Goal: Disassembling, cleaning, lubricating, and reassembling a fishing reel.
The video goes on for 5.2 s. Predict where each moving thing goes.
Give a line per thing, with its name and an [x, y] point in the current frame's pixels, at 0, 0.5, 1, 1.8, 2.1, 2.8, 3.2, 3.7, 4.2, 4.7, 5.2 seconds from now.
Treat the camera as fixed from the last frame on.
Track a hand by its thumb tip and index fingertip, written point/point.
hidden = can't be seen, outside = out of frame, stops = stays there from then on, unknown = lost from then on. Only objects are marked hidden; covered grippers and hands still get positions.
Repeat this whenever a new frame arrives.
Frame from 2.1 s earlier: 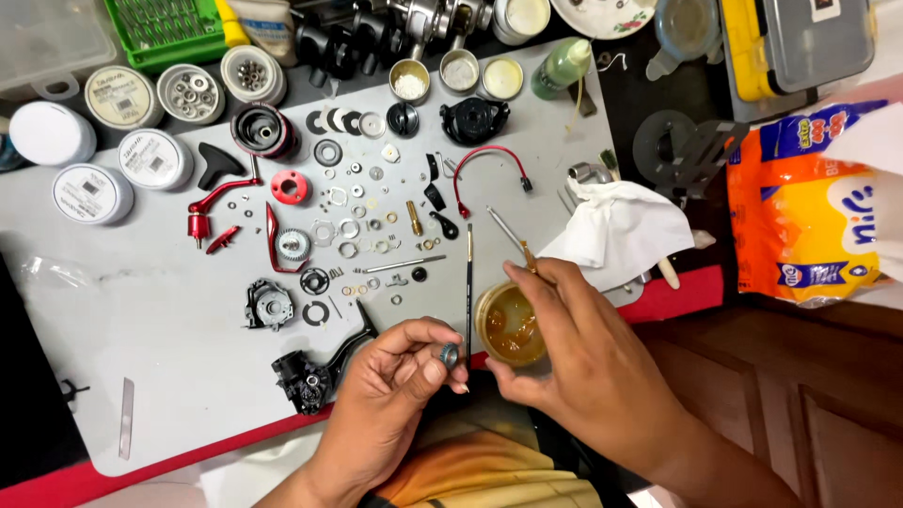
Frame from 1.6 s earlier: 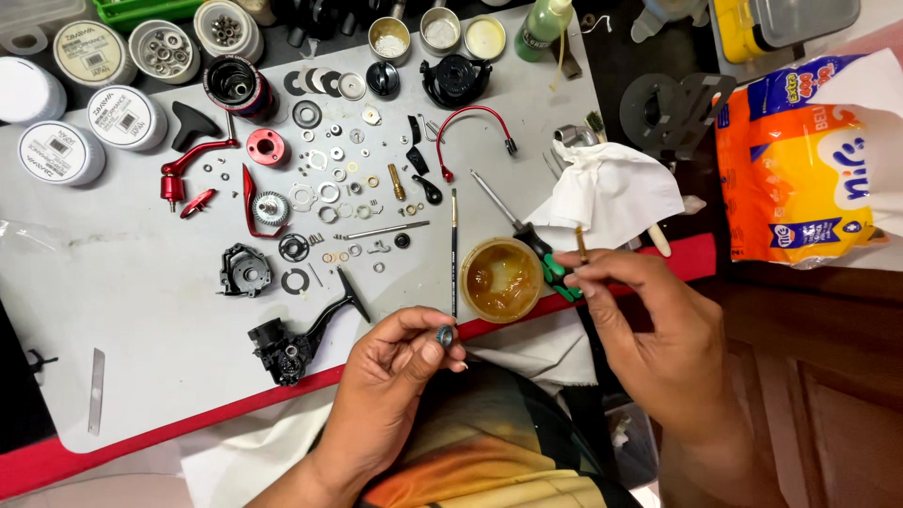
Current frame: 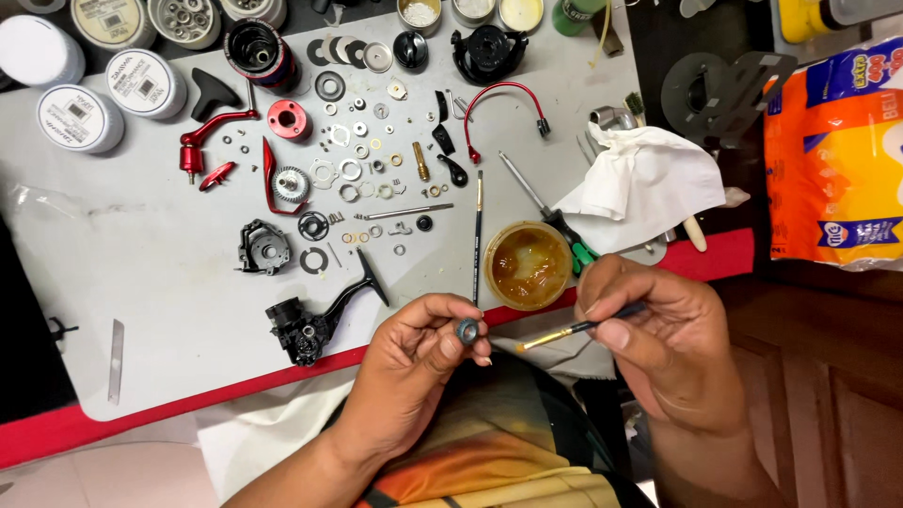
small grease brush with gold ferrule: [578, 327] [537, 332] [522, 357] [513, 353] [560, 279] [559, 254] [550, 252] stops
small blue-grey gear: [467, 332] [465, 339] [466, 340] [470, 340] [441, 347] [400, 371] [364, 373] [349, 371] [350, 368] [350, 370] [361, 370]
small metal bearing: [399, 250] [399, 250] [399, 250] [399, 250] [399, 250] [399, 250] [399, 250] [385, 298] [364, 367] hidden hidden
left hand: [457, 337]/[474, 317] [459, 350]/[468, 325] [466, 352]/[467, 326] [469, 352]/[470, 329] [438, 359]/[441, 333] [394, 382]/[403, 357] [355, 383]/[367, 358] [336, 381]/[355, 356] [339, 381]/[354, 351] [358, 382]/[357, 355] [374, 386]/[364, 365]
right hand: [603, 330]/[598, 320] [544, 332]/[535, 331] [530, 370]/[516, 354] [530, 374]/[518, 359] [564, 289]/[560, 278] [572, 256]/[566, 230] [389, 284]/[385, 267] [428, 297]/[398, 275] [346, 392]/[352, 373] [364, 398]/[349, 374] [382, 399]/[365, 380]

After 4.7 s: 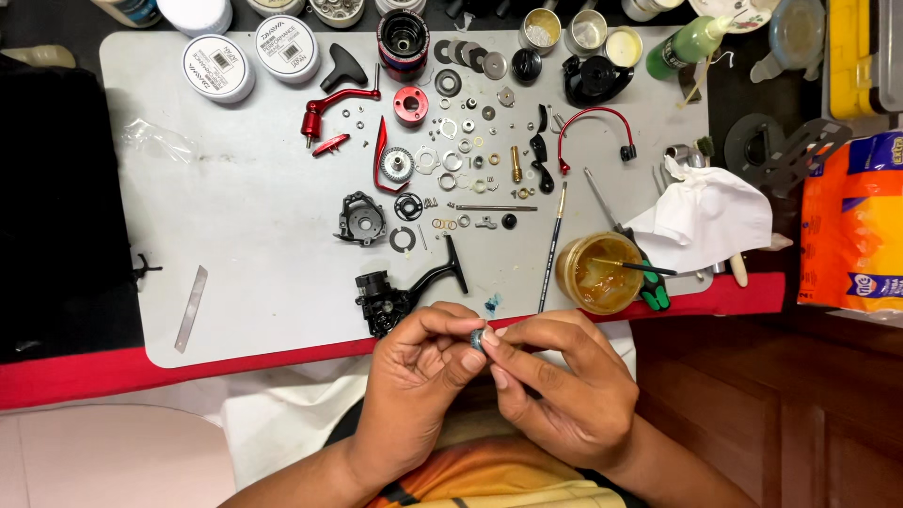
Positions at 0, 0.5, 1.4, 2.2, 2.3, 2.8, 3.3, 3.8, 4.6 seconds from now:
small blue-grey gear: [480, 339] [485, 342] [494, 352] [403, 327] [377, 323] [359, 314] [357, 315] [357, 315] [395, 360]
black reel body with foot: [395, 298] [395, 298] [395, 298] [395, 298] [395, 298] [395, 298] [395, 298] [400, 303] [424, 341]
left hand: [478, 353]/[477, 329] [488, 360]/[481, 339] [492, 367]/[490, 346] [348, 360]/[330, 315] [378, 355]/[334, 287] [382, 332]/[343, 264] [372, 332]/[335, 265] [378, 328]/[341, 272] [419, 375]/[370, 312]
right hand: [499, 365]/[488, 340] [509, 370]/[496, 350] [506, 376]/[510, 360] [414, 328]/[408, 322] [390, 322]/[387, 318] [373, 312]/[375, 307] [361, 320]/[368, 317] [382, 302]/[395, 297] [455, 269]/[466, 271]

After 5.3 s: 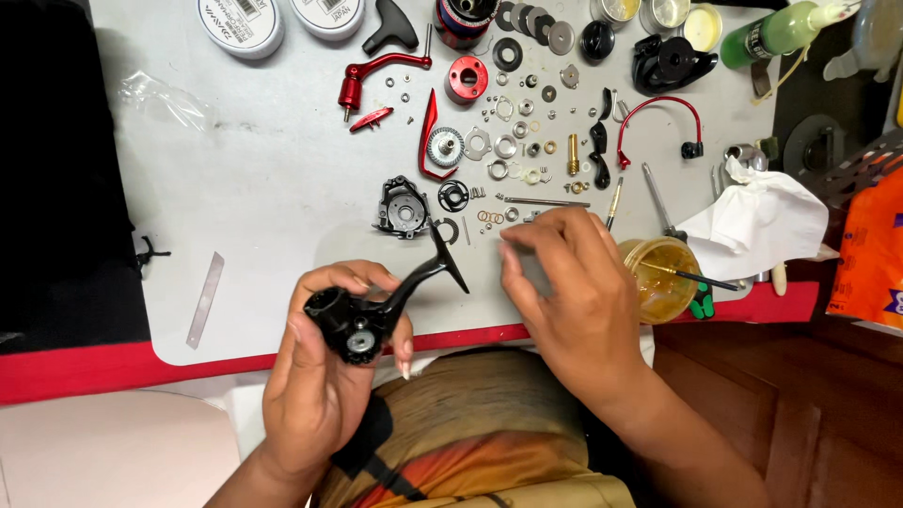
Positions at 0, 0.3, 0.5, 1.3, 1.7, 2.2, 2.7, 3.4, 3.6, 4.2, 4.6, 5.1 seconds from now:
small blue-grey gear: [361, 340] [352, 329] [352, 324] [378, 326] [421, 321] [517, 283] [512, 282] [506, 280] [511, 282] [515, 281] [519, 279] [523, 277]
black reel body with foot: [367, 313] [359, 305] [358, 303] [374, 299] [406, 291] [495, 249] [495, 252] [488, 253] [491, 255] [496, 251] [488, 268] [499, 251]
left hand: [304, 317]/[364, 295] [294, 305]/[354, 286] [295, 298]/[355, 280] [318, 294]/[376, 279] [364, 291]/[415, 272] [461, 250]/[514, 231] [467, 262]/[509, 231] [461, 277]/[499, 236] [458, 268]/[503, 237] [463, 261]/[512, 235] [485, 310]/[509, 261] [466, 265]/[513, 240]
right hand: [508, 247]/[512, 233] [493, 230]/[500, 220] [494, 229]/[502, 225] [489, 357]/[498, 363] [524, 351]/[535, 346] [546, 314]/[560, 308] [515, 289]/[524, 271] [517, 308]/[514, 283] [529, 300]/[520, 278] [528, 310]/[524, 284] [543, 325]/[514, 285] [591, 331]/[556, 302]

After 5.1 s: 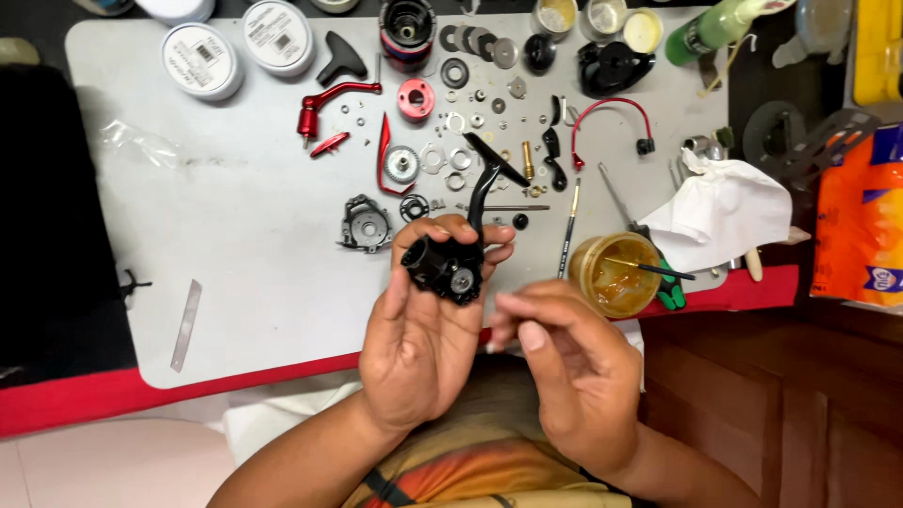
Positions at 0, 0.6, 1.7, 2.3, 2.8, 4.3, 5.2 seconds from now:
small blue-grey gear: [461, 281] [592, 282] [420, 321] [405, 321] [410, 319] hidden hidden
black reel body with foot: [454, 258] [586, 260] [415, 292] [401, 291] [407, 291] [422, 299] [416, 300]
green and black screwdriver: [638, 229] [660, 239] [558, 333] [532, 331] [537, 330] [547, 342] [531, 343]
left hand: [403, 274]/[444, 247] [536, 261]/[577, 244] [370, 299]/[417, 265] [365, 295]/[406, 263] [370, 292]/[414, 264] [401, 314]/[444, 284] [392, 311]/[436, 285]
right hand: [530, 328]/[499, 303] [676, 296]/[694, 250] [587, 354]/[579, 319] [560, 343]/[547, 319] [561, 339]/[550, 326] [548, 323]/[542, 352] [543, 367]/[542, 347]

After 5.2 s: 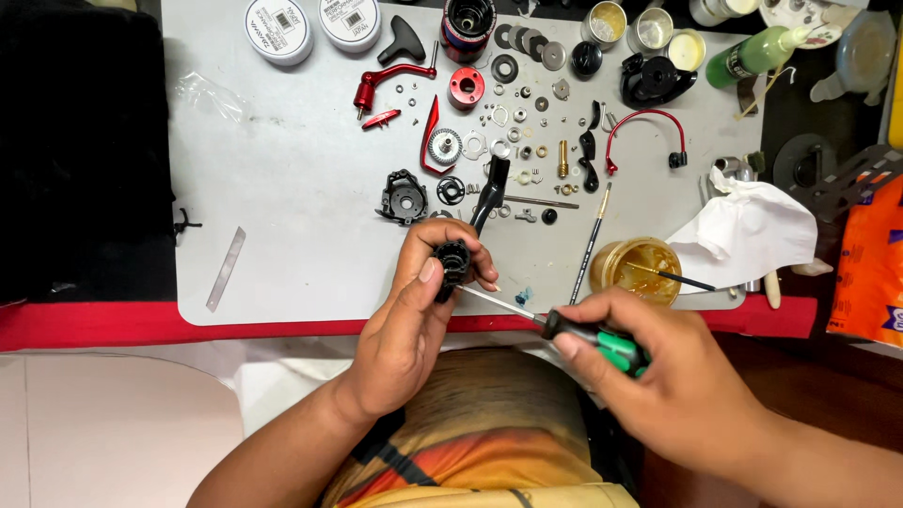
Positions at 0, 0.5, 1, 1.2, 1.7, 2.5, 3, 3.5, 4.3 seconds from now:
small blue-grey gear: hidden hidden hidden hidden hidden hidden hidden [436, 277] [505, 282]
black reel body with foot: [456, 260] [460, 260] [461, 262] [459, 258] [460, 260] [461, 259] [461, 260] [447, 254] [512, 256]
green and black screwdriver: [553, 326] [556, 329] [558, 330] [553, 333] [551, 330] [549, 326] [547, 340] [696, 296] [748, 251]
left hand: [434, 265]/[475, 250] [437, 267]/[478, 252] [441, 270]/[482, 254] [436, 264]/[477, 249] [440, 265]/[477, 250] [442, 264]/[479, 249] [440, 267]/[478, 251] [396, 233]/[454, 216] [517, 292]/[512, 233]
right hand: [563, 350]/[564, 332] [564, 364]/[562, 323] [567, 359]/[564, 331] [568, 365]/[564, 326] [566, 353]/[560, 321] [560, 357]/[561, 328] [560, 373]/[565, 335] [694, 341]/[733, 271] [750, 265]/[764, 234]

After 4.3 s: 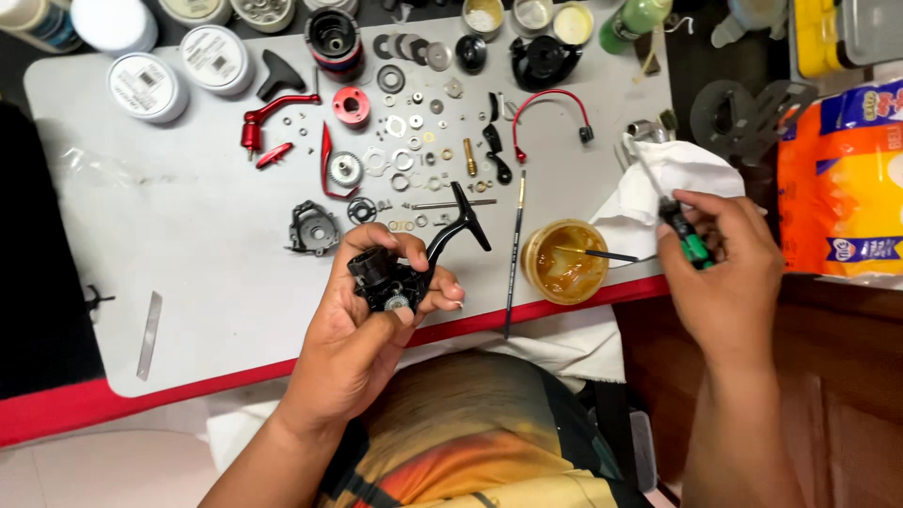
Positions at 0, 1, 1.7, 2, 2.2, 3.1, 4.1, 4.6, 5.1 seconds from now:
small grease brush with gold ferrule: [595, 253] [608, 255] [636, 281] [650, 275] [603, 313] [493, 327] [490, 329] [533, 325] [481, 309]
small blue-grey gear: [397, 303] [486, 280] [477, 283] [466, 283] [473, 288] [458, 302] [459, 305] [333, 358] hidden
black reel body with foot: [399, 275] [489, 255] [476, 259] [466, 258] [476, 264] [463, 274] [463, 278] [352, 330] [358, 310]
green and black screwdriver: [672, 212] [640, 219] stops
left hand: [412, 310]/[394, 252] [451, 255]/[483, 234] [441, 249]/[473, 236] [429, 248]/[461, 234] [441, 250]/[476, 241] [432, 268]/[465, 255] [432, 271]/[468, 260] [301, 329]/[353, 299] [350, 317]/[359, 268]
right hand: [671, 228]/[677, 194] [634, 261]/[633, 254] [670, 268]/[666, 273] [684, 253]/[674, 274] [637, 302]/[642, 293] [523, 338]/[495, 332] [518, 348]/[492, 336] [533, 334]/[553, 333] [485, 337]/[486, 326]

